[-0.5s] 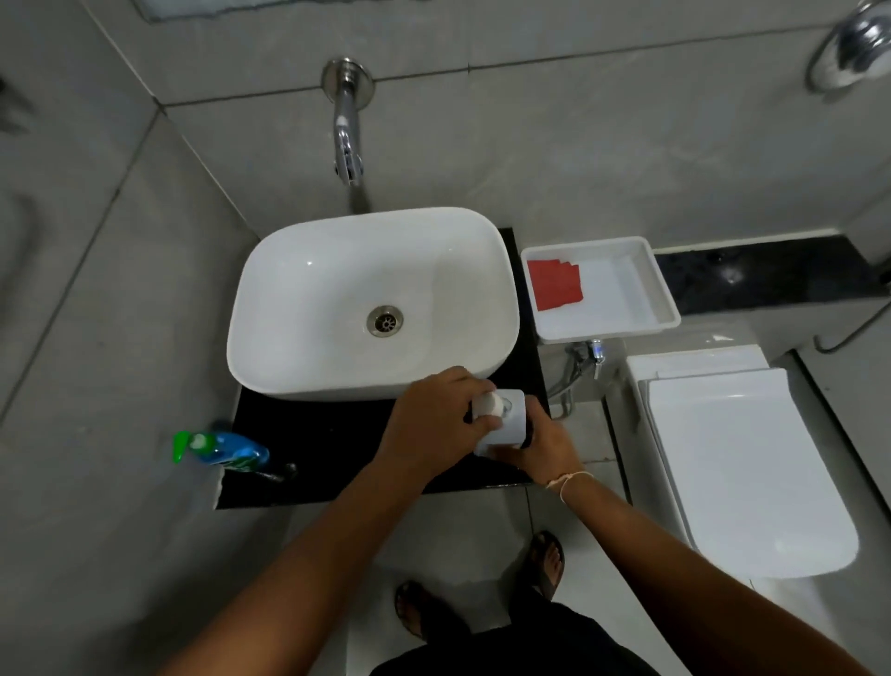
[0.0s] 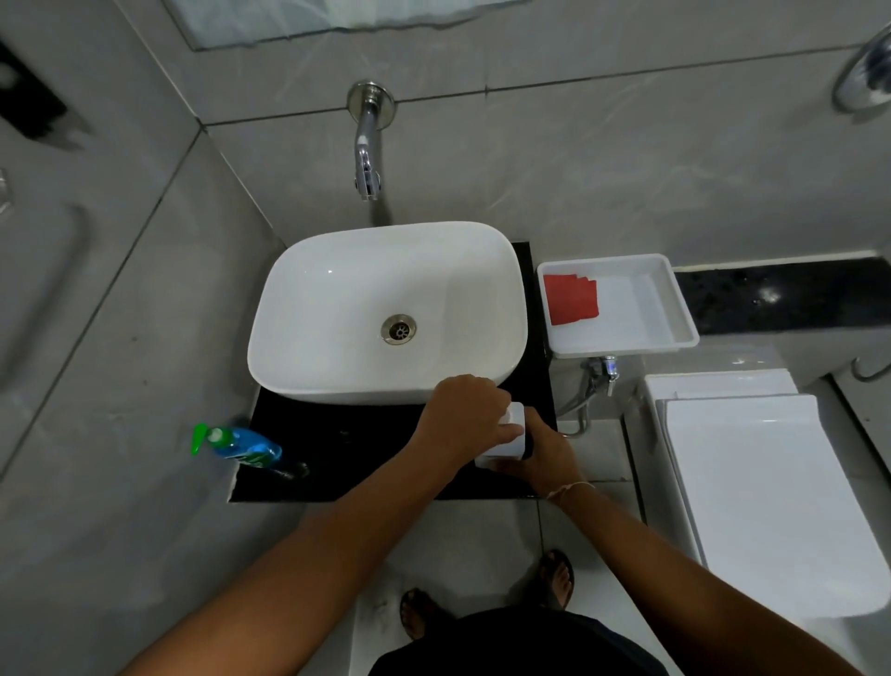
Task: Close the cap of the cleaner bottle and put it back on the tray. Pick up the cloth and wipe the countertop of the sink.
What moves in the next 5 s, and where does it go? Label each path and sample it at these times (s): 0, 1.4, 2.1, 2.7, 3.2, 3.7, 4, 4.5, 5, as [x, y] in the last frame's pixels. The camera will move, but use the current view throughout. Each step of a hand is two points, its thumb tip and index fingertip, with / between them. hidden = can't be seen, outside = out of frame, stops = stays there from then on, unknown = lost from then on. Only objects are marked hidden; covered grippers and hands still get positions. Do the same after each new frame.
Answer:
white plastic cleaner bottle: [508, 435] [506, 420] [587, 402] [665, 289] [643, 270] stops
red folded cloth: [571, 298] [571, 298] [571, 298] [571, 298] [571, 298] [571, 298] [564, 295] [581, 291] [546, 422]
left hand: [525, 418]/[498, 401] [517, 424]/[510, 385] [550, 400]/[551, 361] [558, 326]/[541, 306] [553, 315]/[533, 300] [550, 316]/[530, 297] [549, 317]/[530, 301] [565, 339]/[547, 317] [442, 455]/[428, 434]
right hand: [485, 462]/[505, 414] [482, 451]/[499, 400] [570, 435]/[600, 385] [657, 313]/[670, 277] [637, 291]/[652, 259] [618, 320]/[625, 304] [569, 323]/[559, 291] [580, 297]/[582, 287] [563, 454]/[549, 414]

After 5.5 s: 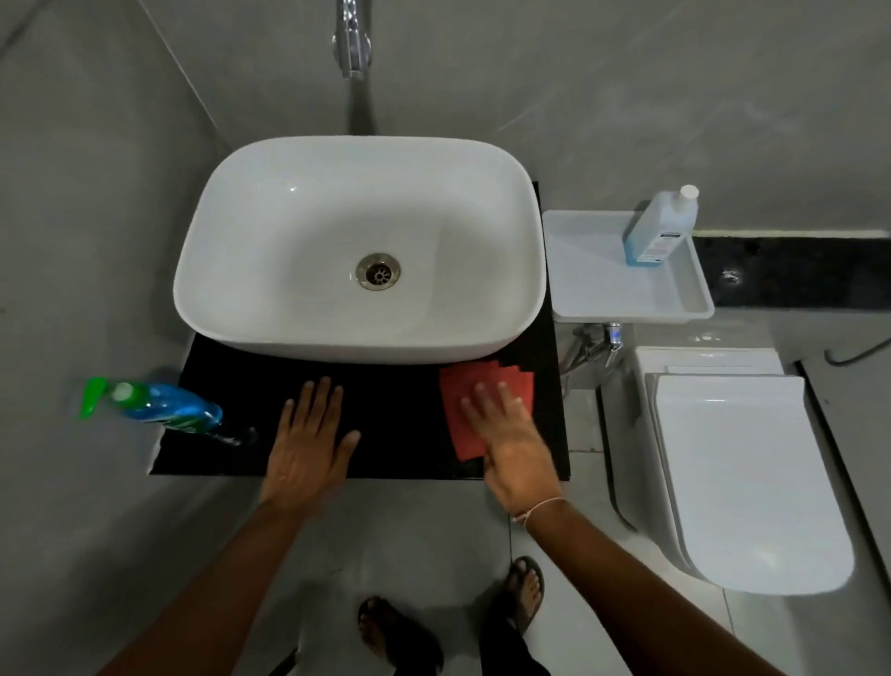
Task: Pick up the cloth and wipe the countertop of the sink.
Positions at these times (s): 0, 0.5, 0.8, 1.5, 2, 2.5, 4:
red folded cloth: [483, 404] [455, 401] [444, 439] [333, 398] [417, 417] [492, 404] [605, 329]
left hand: [353, 423]/[332, 395] [301, 438]/[281, 406] [282, 451]/[271, 421] [257, 474]/[250, 433] [295, 452]/[281, 411] [357, 427]/[340, 388] [547, 408]/[529, 363]
right hand: [502, 457]/[469, 396] [453, 447]/[437, 382] [452, 490]/[434, 428] [338, 450]/[317, 388] [424, 467]/[403, 406] [489, 453]/[479, 393] [616, 358]/[615, 315]

